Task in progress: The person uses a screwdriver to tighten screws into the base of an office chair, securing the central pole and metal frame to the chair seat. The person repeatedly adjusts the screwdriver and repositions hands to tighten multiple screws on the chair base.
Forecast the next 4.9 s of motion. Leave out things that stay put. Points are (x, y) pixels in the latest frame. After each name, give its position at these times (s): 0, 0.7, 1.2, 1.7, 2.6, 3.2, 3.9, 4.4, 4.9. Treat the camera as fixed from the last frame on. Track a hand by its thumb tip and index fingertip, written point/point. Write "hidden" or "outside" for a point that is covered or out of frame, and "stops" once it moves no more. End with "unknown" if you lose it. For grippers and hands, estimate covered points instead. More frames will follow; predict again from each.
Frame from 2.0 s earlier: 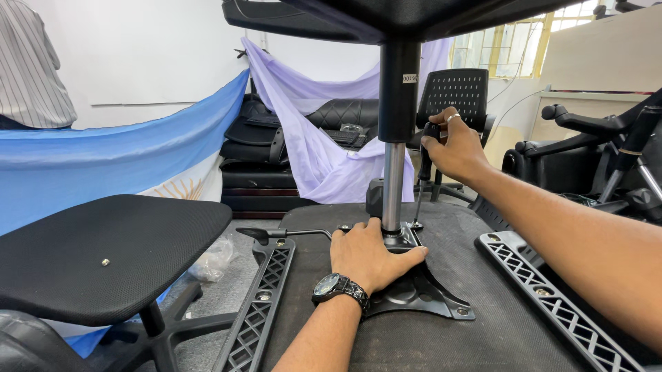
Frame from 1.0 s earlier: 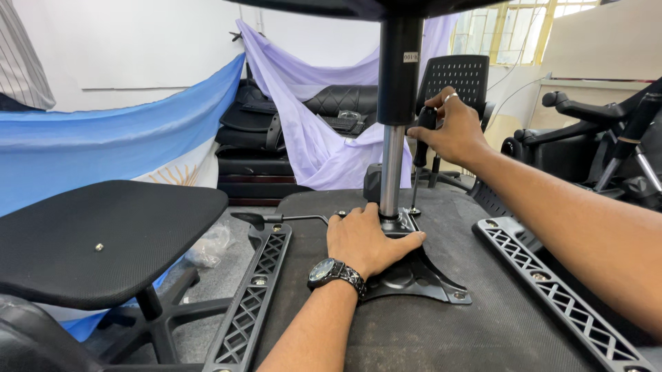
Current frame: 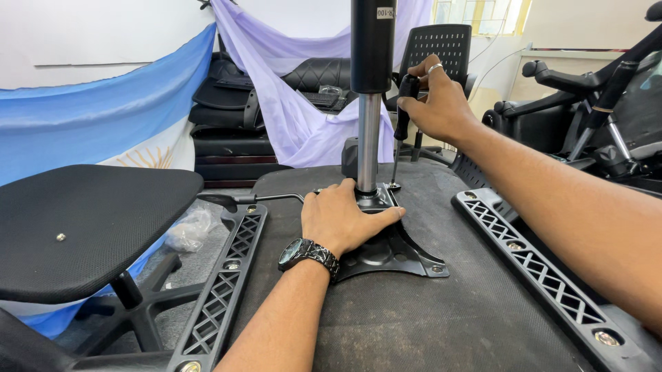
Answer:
black-handled screwdriver: (401, 127) (407, 128) (409, 129) (409, 130) (408, 134) (408, 135) (409, 137) (413, 135) (420, 132)
right hand: (401, 101)/(418, 71) (412, 104)/(431, 74) (413, 101)/(427, 74) (413, 104)/(428, 76) (399, 103)/(419, 79) (398, 97)/(419, 78) (394, 103)/(416, 74) (405, 98)/(431, 81) (418, 105)/(441, 82)

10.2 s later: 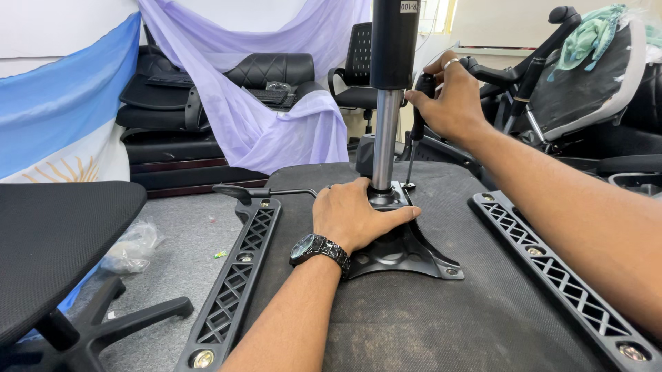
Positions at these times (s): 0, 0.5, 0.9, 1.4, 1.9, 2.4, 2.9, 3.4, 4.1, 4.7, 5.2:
right hand: (413, 94)/(434, 75) (418, 93)/(439, 74) (408, 93)/(428, 71) (415, 91)/(435, 64) (413, 99)/(431, 71) (420, 96)/(441, 70) (417, 99)/(439, 72) (418, 93)/(437, 67) (417, 95)/(435, 68) (418, 100)/(440, 74) (423, 103)/(448, 74)

